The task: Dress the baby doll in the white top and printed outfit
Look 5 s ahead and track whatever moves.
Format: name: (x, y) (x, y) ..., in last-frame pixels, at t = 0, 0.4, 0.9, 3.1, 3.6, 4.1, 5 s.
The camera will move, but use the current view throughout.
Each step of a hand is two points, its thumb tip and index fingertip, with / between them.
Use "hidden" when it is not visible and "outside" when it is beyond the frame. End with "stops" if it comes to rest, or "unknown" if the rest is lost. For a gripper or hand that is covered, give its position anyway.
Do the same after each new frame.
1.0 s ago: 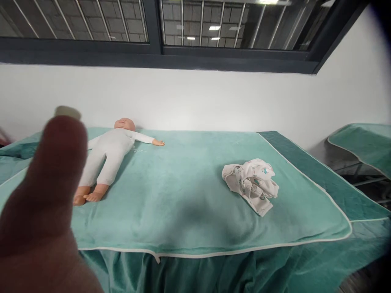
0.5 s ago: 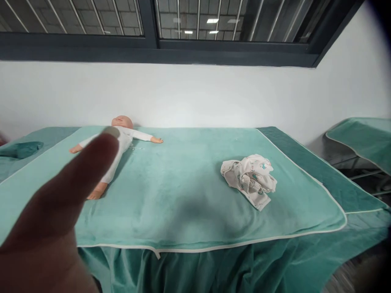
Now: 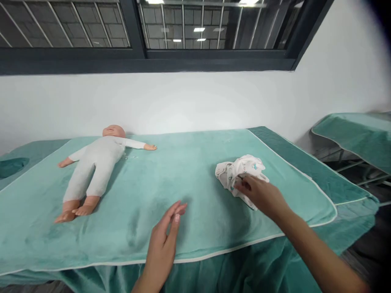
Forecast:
white long-sleeved baby top: (246, 169) (228, 166) (200, 178) (166, 205) (169, 204) (171, 199) (175, 204)
printed baby pants: (237, 179) (239, 170) (220, 175) (282, 153) (243, 179) (270, 168) (260, 180)
left hand: (179, 217)/(181, 203) (216, 198)/(208, 179) (199, 189)/(192, 178) (124, 189)/(126, 190) (128, 189)/(128, 193) (134, 170)/(134, 171) (147, 167)/(150, 169)
right hand: (237, 184)/(243, 186) (217, 175)/(217, 176) (214, 194)/(211, 187) (299, 140)/(276, 135) (244, 183)/(242, 171) (265, 171)/(261, 166) (252, 177)/(251, 175)

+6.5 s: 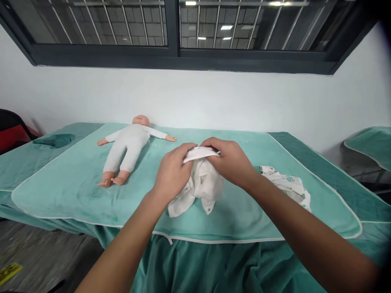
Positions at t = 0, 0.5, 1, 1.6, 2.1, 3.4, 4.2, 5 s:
white long-sleeved baby top: (202, 179) (200, 167) (200, 172) (199, 184) (199, 167) (198, 164) stops
left hand: (191, 158)/(200, 146) (167, 148)/(178, 138) (160, 145)/(160, 141) (189, 170)/(188, 166) (189, 148)/(185, 147) (193, 151)/(187, 146) (194, 160)/(189, 153) (192, 164)/(189, 157)
right hand: (211, 155)/(200, 152) (235, 149)/(223, 146) (247, 149)/(237, 146) (206, 169)/(208, 162) (211, 154)/(210, 146) (197, 152)/(197, 149) (198, 161)/(203, 153) (212, 186)/(208, 174)

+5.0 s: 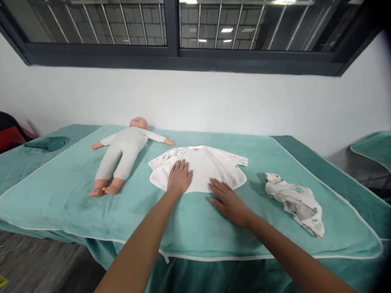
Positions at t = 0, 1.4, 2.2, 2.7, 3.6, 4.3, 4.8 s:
white long-sleeved baby top: (199, 169) (202, 170) (189, 169) (186, 169) (197, 170) stops
left hand: (191, 170)/(188, 162) (190, 170)/(189, 163) (158, 170)/(152, 164) (154, 165)/(145, 157) (155, 166)/(157, 163) (154, 166)/(156, 164) (172, 182)/(176, 175)
right hand: (213, 196)/(210, 183) (227, 158)/(230, 152) (191, 163)/(194, 155) (193, 162)/(194, 158) (179, 184)/(183, 170) (151, 222)/(157, 199) (155, 290)/(151, 267)

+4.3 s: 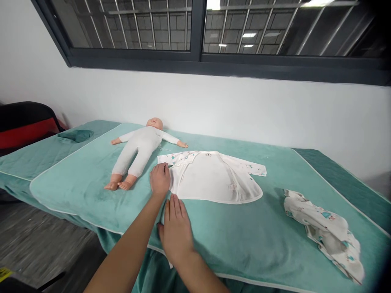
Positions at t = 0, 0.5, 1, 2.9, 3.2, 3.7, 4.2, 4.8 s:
baby doll: (145, 142) (145, 142) (145, 142) (216, 165) (217, 166) (218, 171) (217, 170) (216, 174)
white long-sleeved baby top: (209, 177) (209, 177) (209, 177) (209, 177) (209, 177) (191, 176) stops
left hand: (166, 166)/(168, 165) (183, 185)/(188, 178) (162, 180)/(165, 174) (208, 164)/(201, 159) (203, 164)/(201, 161) (199, 167)/(203, 161) (177, 156)/(177, 157) (191, 159)/(189, 163)
right hand: (159, 222)/(167, 200) outside/(155, 268) outside/(155, 265) (218, 142)/(223, 138) (205, 139)/(205, 136) (187, 155)/(186, 152) (187, 157)/(188, 157) (192, 158)/(193, 159)

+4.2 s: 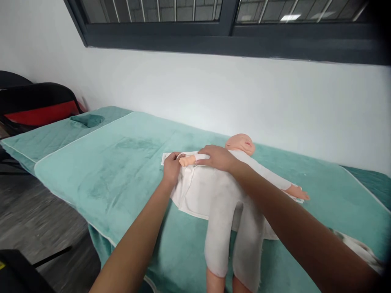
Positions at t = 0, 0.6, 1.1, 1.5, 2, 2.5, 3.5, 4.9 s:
baby doll: (235, 187) (231, 189) (237, 187) (237, 187) (237, 187) (237, 187) (222, 179) (209, 179)
white long-sleeved baby top: (199, 191) (198, 193) (204, 196) (205, 199) (255, 206) (238, 193) (260, 209) (263, 199)
left hand: (185, 156)/(184, 158) (202, 165)/(197, 169) (206, 171)/(207, 173) (213, 174)/(215, 173) (230, 145)/(228, 151) (250, 165)/(248, 170) (278, 167)/(271, 163) (238, 168)/(244, 166)
right hand: (196, 161)/(198, 160) (203, 161)/(204, 162) (227, 153)/(225, 150) (265, 171)/(263, 172) (250, 172)/(250, 163) (250, 173)/(247, 162) (257, 179)/(250, 163) (316, 166)/(289, 166)

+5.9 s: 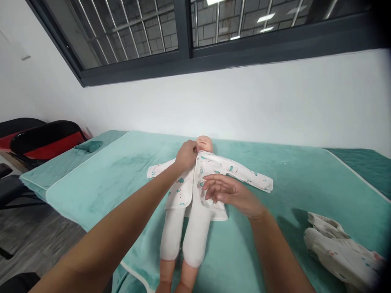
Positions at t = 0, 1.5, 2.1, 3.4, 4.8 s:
left hand: (197, 152)/(197, 153) (179, 168)/(178, 156) (158, 162)/(161, 160) (171, 184)/(173, 183) (171, 176)/(174, 175)
right hand: (216, 196)/(205, 179) (242, 187)/(248, 170) (240, 167)/(239, 161) (227, 222)/(229, 222) (204, 210)/(201, 210)

